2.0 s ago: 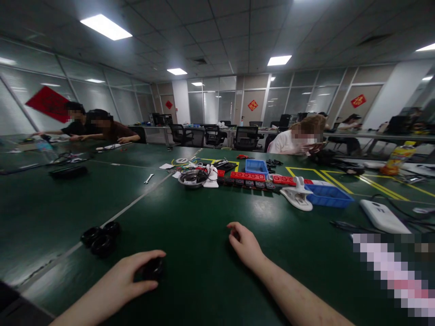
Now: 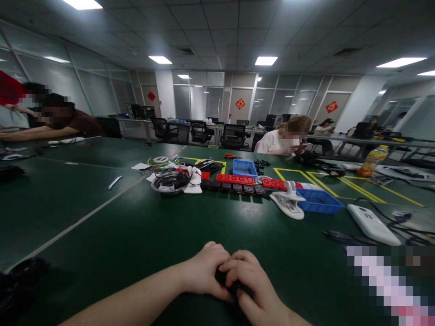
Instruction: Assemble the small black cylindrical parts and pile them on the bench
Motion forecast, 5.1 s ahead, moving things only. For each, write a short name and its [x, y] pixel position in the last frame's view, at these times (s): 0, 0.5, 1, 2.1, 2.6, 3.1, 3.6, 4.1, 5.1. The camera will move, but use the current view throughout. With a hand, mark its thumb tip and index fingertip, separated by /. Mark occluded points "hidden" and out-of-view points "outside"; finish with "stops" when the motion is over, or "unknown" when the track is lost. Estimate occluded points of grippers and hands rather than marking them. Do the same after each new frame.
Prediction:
small black cylindrical part: [228, 279] [237, 279] [234, 281] [236, 282] [229, 285] [235, 284] [237, 285] [228, 290] [233, 287]
left hand: [233, 302]/[226, 279] [243, 319]/[232, 265] [233, 301]/[229, 277] [241, 306]/[233, 276] [233, 304]/[229, 285] [241, 319]/[242, 271] [240, 311]/[233, 280] [230, 315]/[235, 289] [234, 310]/[230, 284]
right hand: [242, 292]/[230, 293] [231, 282]/[235, 262] [239, 283]/[229, 272] [229, 283]/[233, 275] [245, 294]/[227, 297] [237, 286]/[231, 272] [232, 286]/[235, 279] [242, 301]/[227, 304] [234, 286]/[224, 276]

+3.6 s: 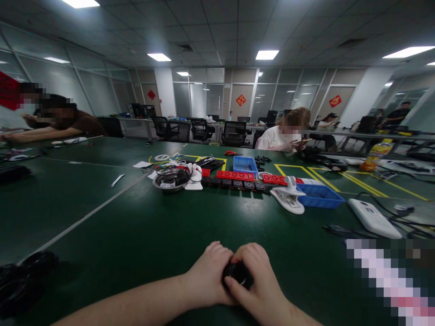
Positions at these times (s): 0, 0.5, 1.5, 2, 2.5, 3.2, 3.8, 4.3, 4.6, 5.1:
small black cylindrical part: [236, 276] [228, 280] [232, 277] [226, 277] [235, 274] [226, 278] [235, 274] [230, 278] [225, 281] [236, 278]
left hand: [239, 300]/[233, 271] [230, 304]/[235, 280] [234, 299]/[230, 275] [233, 303]/[239, 278] [241, 305]/[230, 268] [230, 302]/[227, 279] [242, 314]/[239, 263] [234, 302]/[235, 277] [232, 306]/[242, 274] [242, 318]/[243, 264]
right hand: [231, 276]/[234, 270] [241, 290]/[226, 292] [233, 276]/[223, 267] [240, 285]/[222, 285] [228, 274]/[231, 267] [243, 282]/[222, 285] [228, 275]/[231, 261] [239, 278]/[225, 275] [232, 292]/[228, 302] [228, 280]/[230, 267]

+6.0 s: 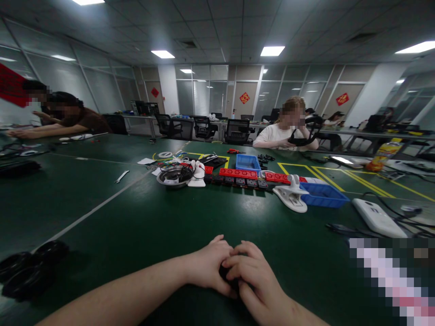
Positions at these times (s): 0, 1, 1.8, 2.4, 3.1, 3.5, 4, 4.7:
small black cylindrical part: [229, 274] [230, 273] [238, 270] [229, 269] [237, 268] [233, 272] [235, 273] [237, 270]
left hand: [235, 297]/[238, 278] [234, 296]/[238, 276] [246, 297]/[235, 265] [232, 287]/[232, 271] [240, 289]/[233, 263] [234, 292]/[231, 272] [238, 296]/[239, 269] [241, 293]/[233, 268]
right hand: [244, 282]/[228, 285] [243, 283]/[226, 280] [232, 271]/[232, 261] [243, 278]/[225, 277] [231, 271]/[235, 263] [242, 279]/[232, 277] [235, 286]/[226, 269] [232, 269]/[234, 265]

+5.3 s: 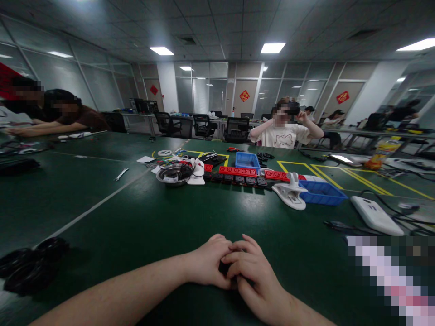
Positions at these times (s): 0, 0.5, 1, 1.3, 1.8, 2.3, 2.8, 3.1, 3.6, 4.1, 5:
small black cylindrical part: [228, 268] [238, 265] [232, 264] [230, 266] [237, 261] [236, 261] [228, 263] [233, 262] [237, 260] [230, 266] [235, 263]
left hand: [236, 288]/[235, 273] [243, 294]/[238, 257] [232, 282]/[232, 265] [231, 281]/[233, 269] [241, 293]/[239, 255] [234, 281]/[234, 261] [231, 283]/[233, 268] [234, 289]/[245, 249] [239, 277]/[233, 258] [228, 284]/[234, 267] [234, 282]/[231, 259]
right hand: [242, 278]/[228, 282] [228, 270]/[235, 253] [239, 270]/[227, 263] [242, 270]/[227, 270] [227, 269]/[233, 248] [231, 263]/[231, 252] [242, 265]/[225, 269] [242, 262]/[230, 241] [230, 260]/[231, 252] [238, 272]/[227, 272] [230, 265]/[230, 256]

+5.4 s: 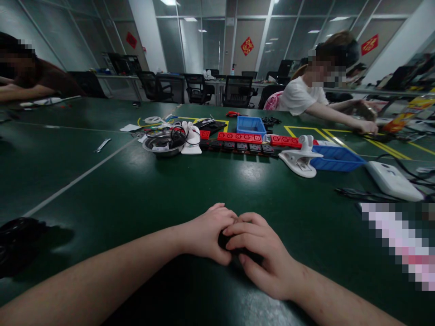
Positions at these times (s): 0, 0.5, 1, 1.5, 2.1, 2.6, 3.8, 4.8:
small black cylindrical part: [231, 243] [240, 239] [238, 238] [231, 245] [239, 242] [233, 244] [236, 242] [240, 240]
left hand: [229, 260]/[242, 241] [244, 267]/[241, 224] [238, 256]/[232, 234] [229, 263]/[239, 242] [244, 271]/[240, 232] [234, 263]/[237, 243] [236, 260]/[235, 238] [244, 268]/[237, 235]
right hand: [245, 255]/[226, 253] [235, 250]/[231, 228] [237, 242]/[233, 232] [245, 258]/[225, 256] [231, 248]/[233, 230] [247, 249]/[224, 249] [241, 246]/[232, 240] [236, 243]/[238, 237]

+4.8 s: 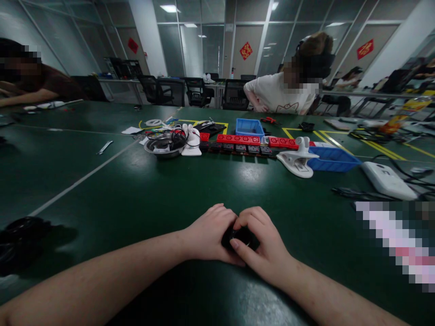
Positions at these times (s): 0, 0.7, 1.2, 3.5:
left hand: [243, 264]/[236, 233] [234, 258]/[233, 242] [242, 270]/[239, 233] [240, 268]/[247, 231]
right hand: [234, 238]/[236, 233] [245, 247]/[234, 253] [239, 244]/[239, 235] unknown

